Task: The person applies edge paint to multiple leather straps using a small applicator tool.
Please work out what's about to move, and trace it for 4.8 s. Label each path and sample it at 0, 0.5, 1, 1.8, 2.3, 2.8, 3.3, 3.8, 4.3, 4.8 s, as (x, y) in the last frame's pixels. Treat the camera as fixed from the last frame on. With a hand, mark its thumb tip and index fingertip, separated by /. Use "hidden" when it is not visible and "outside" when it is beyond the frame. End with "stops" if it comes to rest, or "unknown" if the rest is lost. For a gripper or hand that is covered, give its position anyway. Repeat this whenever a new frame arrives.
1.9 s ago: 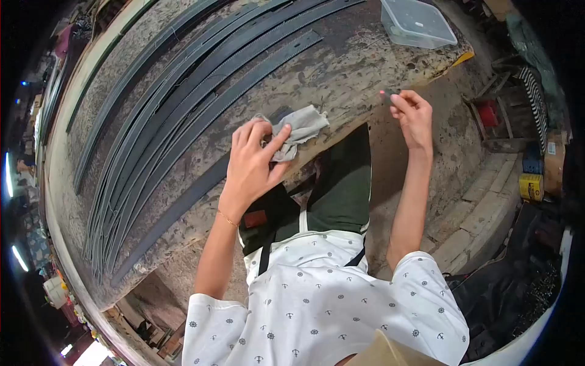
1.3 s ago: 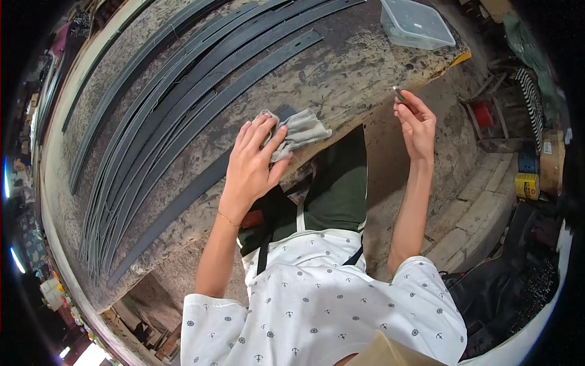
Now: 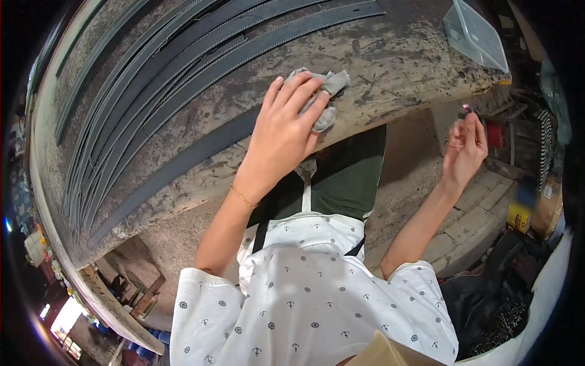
crumpled grey cloth: (320, 93) (290, 100) (289, 102) (290, 101) (322, 91) (295, 103) (310, 99) (313, 90) (289, 96) (286, 97)
small green lighter-like tool: (464, 113) (337, 85) (328, 97) (329, 94) (370, 78) (376, 75) (375, 72) (373, 74) (341, 86) (333, 94)
left hand: (308, 118)/(325, 97) (284, 121)/(283, 90) (285, 121)/(284, 92) (279, 120)/(285, 88) (298, 123)/(314, 95) (302, 124)/(296, 111) (308, 134)/(319, 103) (318, 124)/(324, 101) (305, 124)/(302, 105) (303, 123)/(299, 104)
right hand: (470, 119)/(468, 108) (340, 87)/(340, 79) (334, 99)/(333, 93) (336, 97)/(334, 92) (371, 74)/(370, 64) (381, 70)/(378, 60) (381, 69)/(379, 58) (379, 69)/(376, 59) (346, 85)/(346, 78) (335, 96)/(336, 92)

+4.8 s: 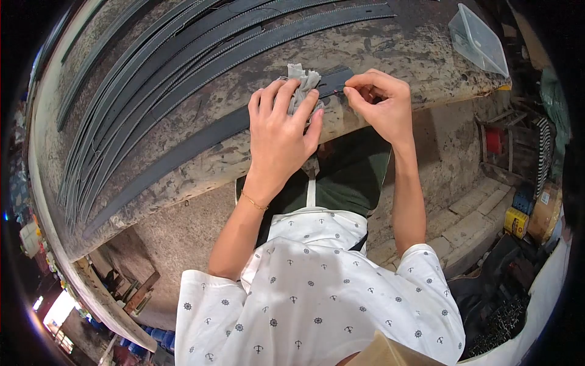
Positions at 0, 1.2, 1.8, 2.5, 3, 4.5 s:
crumpled grey cloth: (302, 86) (305, 86) (343, 81) (312, 60) (315, 60) (352, 60)
small green lighter-like tool: (346, 86) (354, 83) (399, 60) (360, 60) (357, 63) (387, 49)
left hand: (316, 112)/(314, 93) (310, 106)/(310, 87) (337, 109)/(340, 85) (318, 75)/(309, 61) (321, 75)/(311, 60) (346, 70)/(346, 59)
right hand: (348, 88)/(349, 84) (355, 82)/(355, 78) (406, 60)/(402, 50) (365, 60)/(363, 55) (363, 63)/(363, 59) (392, 50)/(393, 48)

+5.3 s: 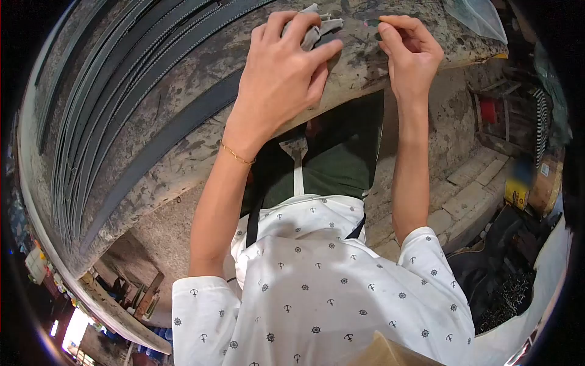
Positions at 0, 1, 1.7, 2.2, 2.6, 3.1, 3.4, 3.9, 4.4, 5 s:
crumpled grey cloth: (314, 29) (314, 27) (317, 25) (245, 0) outside (173, 19) (173, 19) (189, 13) (201, 15) (202, 16)
small green lighter-like tool: (376, 27) (373, 26) (374, 27) (387, 23) (370, 9) (363, 12) (341, 17) (333, 24) stops
dark grey stitched leather strap: (175, 129) (175, 129) (175, 129) (143, 167) (205, 96) stops
left hand: (316, 58)/(335, 45) (322, 54)/(333, 42) (320, 59)/(339, 45) (315, 46)/(299, 44) outside (325, 22)/(322, 15) (293, 22)/(288, 5) (203, 21)/(190, 3) (204, 24)/(199, 11) (205, 24)/(200, 11)
right hand: (384, 25)/(386, 17) (378, 24)/(378, 16) (378, 23)/(377, 16) (392, 16)/(392, 9) (378, 9)/(373, 0) (368, 11)/(364, 5) (351, 13)/(348, 9) (341, 21)/(337, 15) stops

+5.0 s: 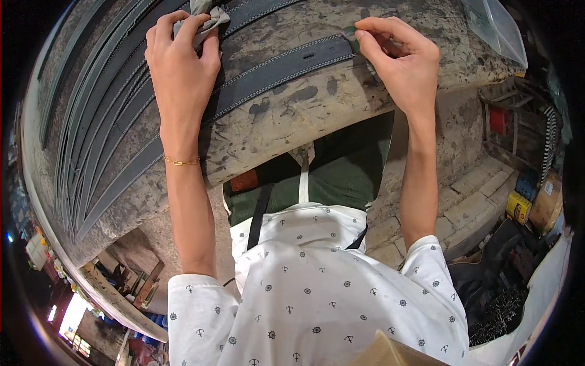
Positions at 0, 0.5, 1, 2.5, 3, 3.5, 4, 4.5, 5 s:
crumpled grey cloth: (207, 20) (207, 20) (207, 20) hidden hidden (276, 53) stops
small green lighter-like tool: (352, 36) (349, 36) (353, 34) (408, 19) (408, 19) (354, 33) stops
left hand: (210, 29)/(204, 15) (211, 30)/(205, 16) (210, 29)/(205, 15) (333, 62)/(344, 38) (328, 58)/(339, 35) (266, 69)/(283, 38) (268, 62)/(260, 48) (258, 60)/(256, 51) (258, 58)/(256, 50)
right hand: (363, 33)/(360, 26) (359, 35)/(356, 28) (363, 32)/(360, 25) (415, 21)/(416, 14) (417, 22)/(416, 14) (364, 33)/(365, 27) stops

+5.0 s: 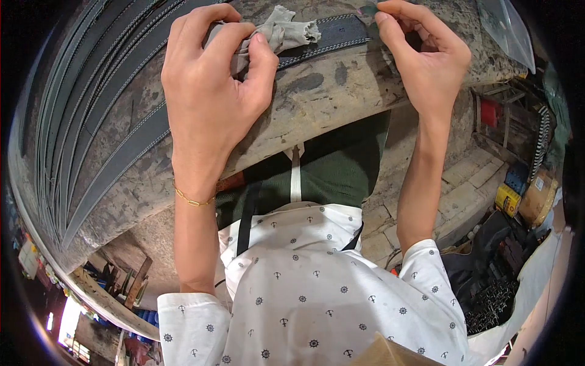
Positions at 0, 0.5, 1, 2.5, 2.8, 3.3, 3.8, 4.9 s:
crumpled grey cloth: (272, 33) (285, 23) (376, 13) (329, 4) (319, 8) stops
small green lighter-like tool: (370, 12) (398, 7) (425, 8) (384, 42) (380, 41) stops
left hand: (250, 36)/(247, 26) (267, 20)/(260, 11) (374, 31)/(376, 17) (311, 28)/outside (283, 27)/outside unknown
right hand: (382, 15)/(382, 9) (407, 9)/(408, 5) (435, 16)/(439, 7) (396, 43)/(397, 36) (390, 44)/(392, 38) (389, 44)/(389, 37) stops

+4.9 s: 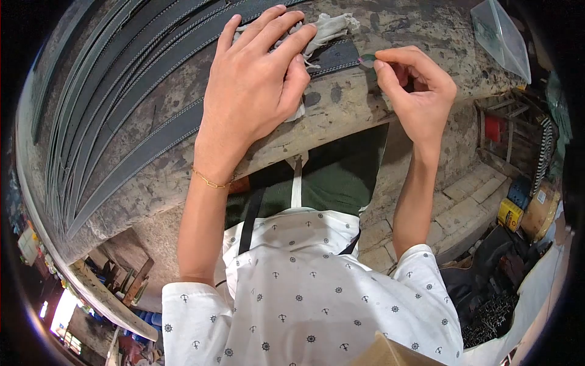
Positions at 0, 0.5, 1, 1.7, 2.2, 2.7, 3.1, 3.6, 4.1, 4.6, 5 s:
crumpled grey cloth: (317, 37) hidden hidden (311, 37) (379, 53) (377, 69) (376, 61) (391, 57) (359, 2) (343, 35) (348, 40)
small green lighter-like tool: (369, 62) (369, 63) (371, 63) (369, 62) (434, 48) (462, 79) (478, 104) (476, 111) (473, 124) (464, 113) (478, 105)
right hand: (379, 64)/(379, 56) (379, 65)/(379, 57) (380, 67)/(380, 59) (378, 64)/(379, 58) (443, 49)/(444, 40) (470, 87)/(469, 75) (478, 106)/(479, 107) (479, 114)/(481, 109) (476, 128)/(477, 120) (469, 115)/(471, 105) (477, 110)/(485, 105)

